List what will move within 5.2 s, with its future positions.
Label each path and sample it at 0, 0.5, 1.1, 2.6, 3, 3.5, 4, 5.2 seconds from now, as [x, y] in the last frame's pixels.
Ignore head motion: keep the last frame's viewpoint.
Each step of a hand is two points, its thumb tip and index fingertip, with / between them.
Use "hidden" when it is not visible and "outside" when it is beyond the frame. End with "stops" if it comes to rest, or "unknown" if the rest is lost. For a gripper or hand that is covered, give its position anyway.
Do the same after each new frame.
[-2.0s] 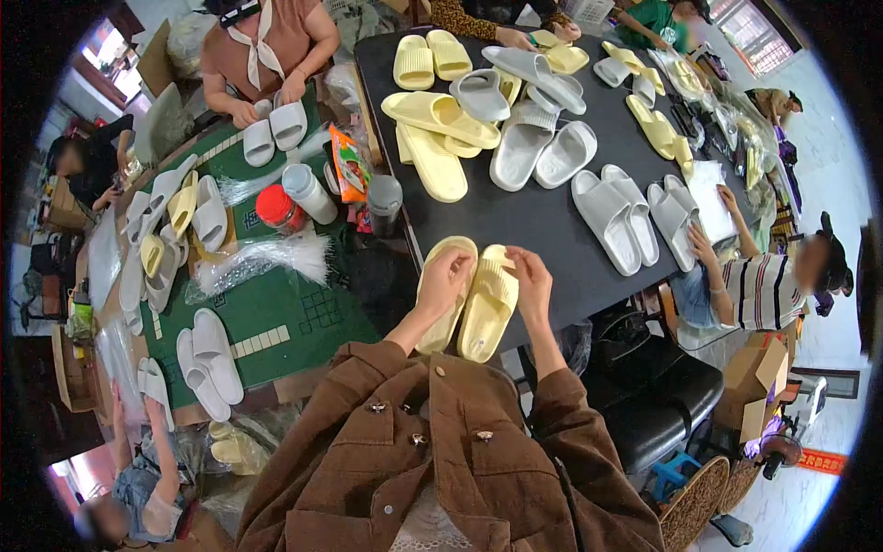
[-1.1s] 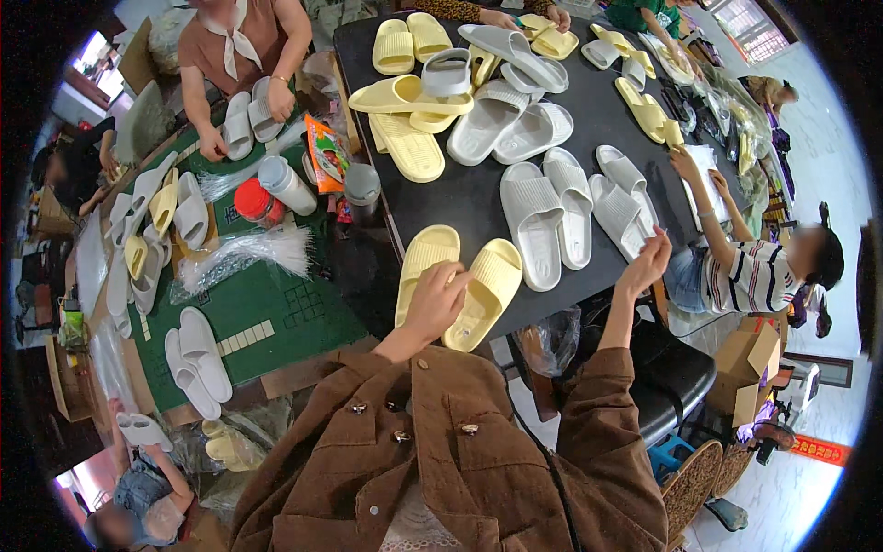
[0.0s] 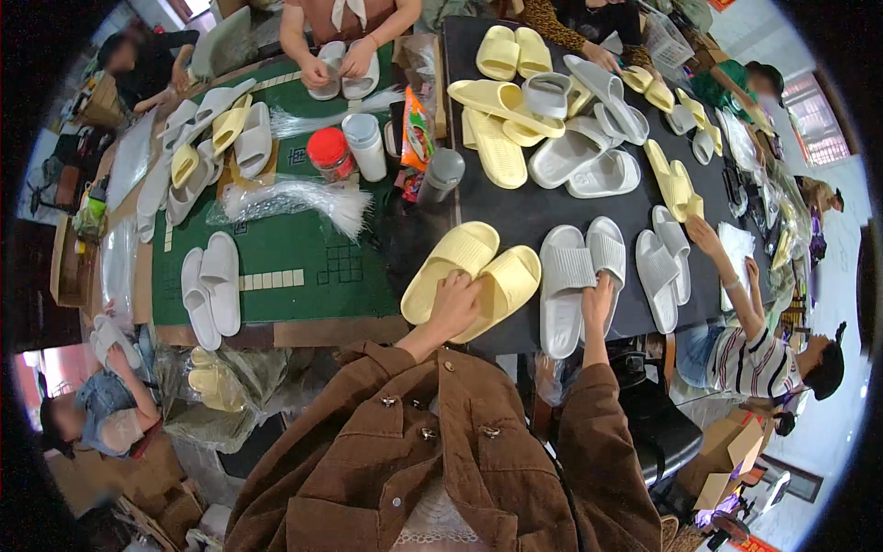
pair of yellow slippers: [472, 284] [312, 292] [274, 295] [213, 288] stops
pair of light gray slippers: [581, 283] [514, 289] [512, 287] [495, 282] [498, 282] [500, 284] [500, 284] [494, 278]
left hand: [476, 300]/[483, 277] [337, 294]/[329, 281] [296, 299]/[290, 289] [454, 304]/[461, 262] [471, 304]/[470, 261] [509, 332]/[519, 321] [434, 306]/[439, 302] [510, 291]/[493, 280]
right hand: [593, 289]/[600, 275] [534, 291]/[548, 275] [529, 288]/[544, 274] [501, 300]/[522, 277] [581, 299]/[575, 284] [574, 313]/[555, 303] [609, 331]/[612, 323] [510, 266]/[506, 271]

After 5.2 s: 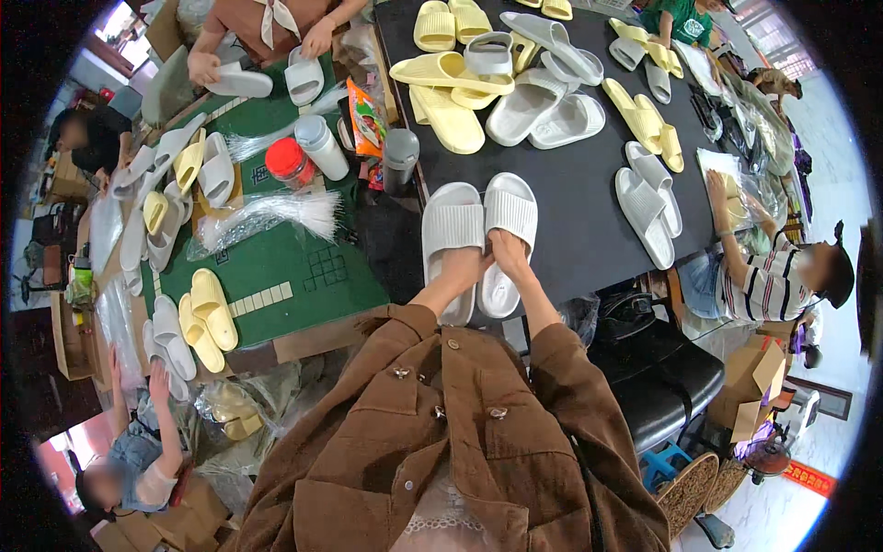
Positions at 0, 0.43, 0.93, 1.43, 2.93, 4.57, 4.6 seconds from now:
left hand: [497, 256]/[478, 249] [498, 268]/[474, 261] [489, 254]/[476, 253] [488, 253]/[469, 265] [455, 276]/[458, 262] [477, 211]/[479, 207] [476, 211]/[478, 207]
right hand: [492, 231]/[490, 237] [489, 236]/[488, 240] [494, 254]/[492, 240] [501, 192]/[506, 194] [505, 182]/[506, 182] [494, 215]/[498, 209] [493, 214]/[497, 209]

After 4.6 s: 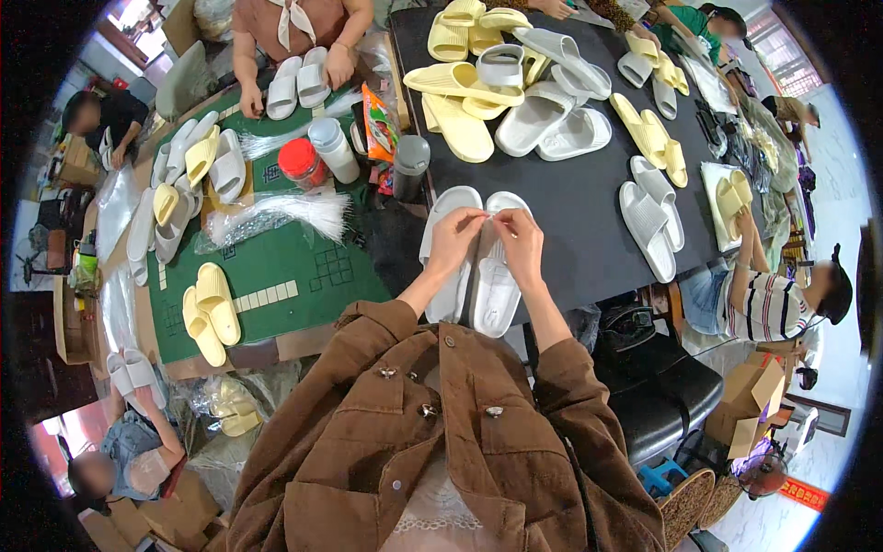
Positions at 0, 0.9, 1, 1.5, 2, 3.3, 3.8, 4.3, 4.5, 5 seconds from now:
pair of light gray slippers: [475, 261] [475, 257] [476, 258] [482, 254] [488, 252] [483, 251] [490, 247] [489, 251] [484, 253] [441, 260]
pair of light gray slippers: [651, 218] [651, 218] [651, 218] [651, 218] [651, 218] [651, 218] [651, 218] [610, 211] [589, 245] [592, 228]
left hand: [481, 218]/[483, 215] [483, 220]/[482, 219] [484, 221]/[484, 218] [500, 223]/[500, 219] [502, 226]/[503, 221] [486, 250]/[492, 224] [465, 296]/[477, 271] [497, 281]/[492, 255] [490, 278]/[482, 258] [455, 278]/[445, 261]
right hand: [497, 222]/[502, 217] [497, 223]/[496, 217] [497, 222]/[497, 215] [508, 227]/[509, 217] [499, 231]/[495, 216] [670, 212]/[667, 213] [679, 255]/[684, 253] [587, 239]/[594, 242] [559, 274]/[563, 269] [603, 271]/[626, 234]

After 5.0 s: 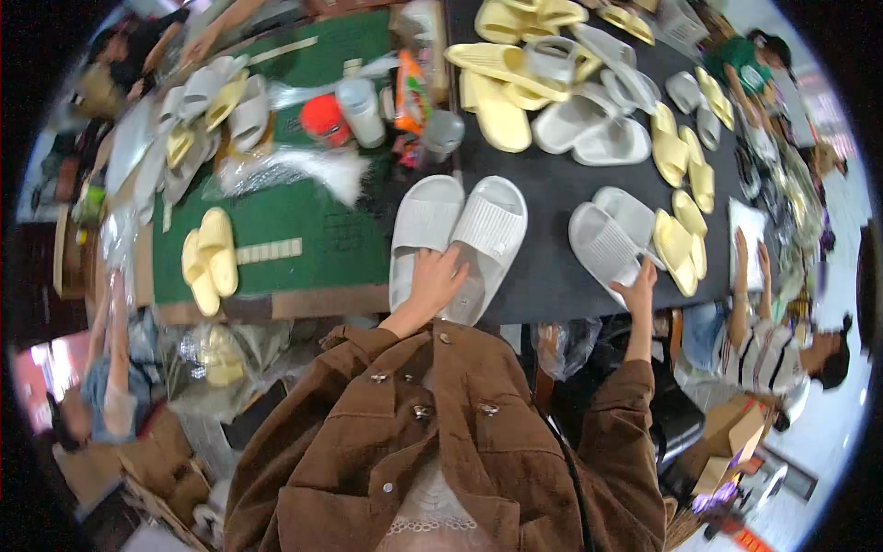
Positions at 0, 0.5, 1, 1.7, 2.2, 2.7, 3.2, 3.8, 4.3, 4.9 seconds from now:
pair of light gray slippers: [457, 250] [317, 271] [283, 264] [227, 252] stops
pair of light gray slippers: [614, 244] [619, 246] [521, 262] [530, 254] [490, 252] [487, 252] [490, 253] [484, 255] [492, 258] [494, 255]
left hand: [466, 265]/[458, 246] [336, 267]/[329, 269] [292, 268]/[286, 259] [245, 265]/[235, 251] [436, 265]/[447, 253] [487, 285]/[501, 251] [491, 283]/[502, 246] [484, 284]/[502, 254] [488, 215]/[498, 196] [497, 212]/[498, 209]
right hand: [614, 287]/[645, 255] [634, 245]/[657, 231] [551, 260]/[562, 274] [540, 252]/[561, 253] [488, 250]/[508, 245] [553, 266]/[553, 255] [552, 211]/[557, 206] [510, 184]/[509, 188] [517, 212]/[516, 209] [528, 218]/[527, 214]

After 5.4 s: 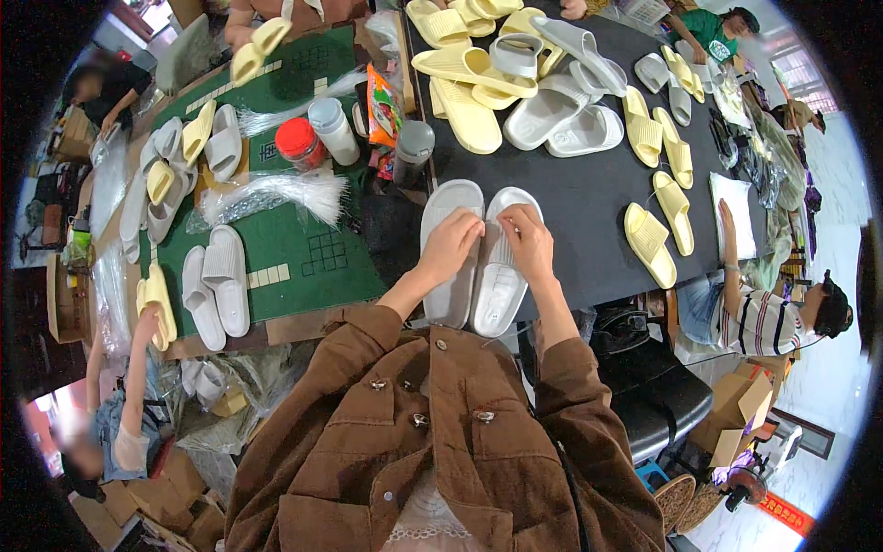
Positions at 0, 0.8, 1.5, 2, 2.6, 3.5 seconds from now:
pair of light gray slippers: [477, 258] [480, 260] [483, 256] [465, 255] [308, 285] [220, 299]
pair of yellow slippers: [660, 229] [660, 229] [660, 228] [601, 241] [551, 228] [527, 257]
left hand: [478, 225]/[478, 226] [477, 213]/[477, 211] [480, 297]/[491, 269] [455, 277]/[450, 262] [323, 289]/[313, 279] [238, 299]/[235, 293]
right hand: [505, 221]/[505, 217] [496, 218]/[492, 212] [652, 242]/[647, 237] [566, 258]/[559, 257] [539, 248]/[532, 245] [536, 260]/[548, 258]

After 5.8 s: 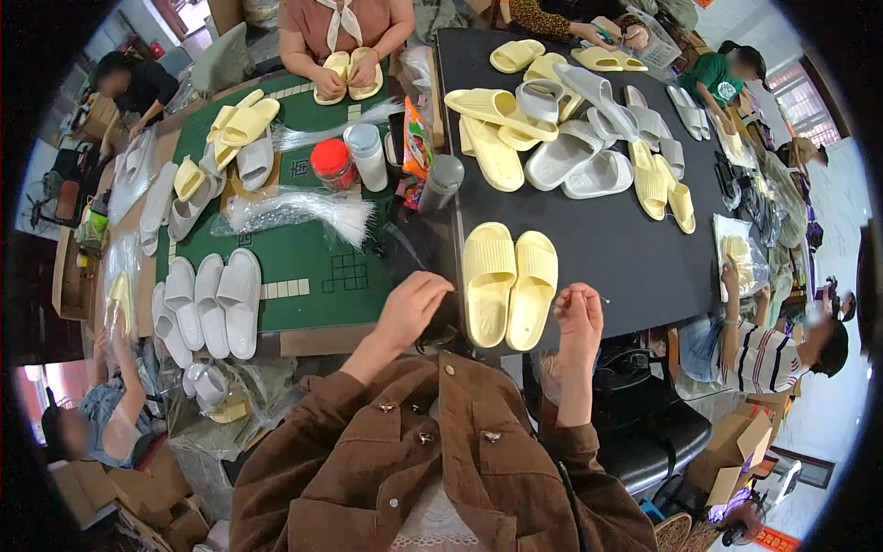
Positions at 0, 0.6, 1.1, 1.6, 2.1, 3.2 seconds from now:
left hand: [444, 294]/[447, 287] [472, 336]/[473, 329] [501, 315]/[495, 282] [519, 297]/[506, 294] [512, 295]/[501, 296] [511, 302]/[497, 302]
right hand: [578, 293]/[573, 289] [547, 328]/[544, 325] [528, 294]/[529, 282] [514, 281]/[513, 289] [508, 287]/[507, 297] [502, 288]/[507, 295]

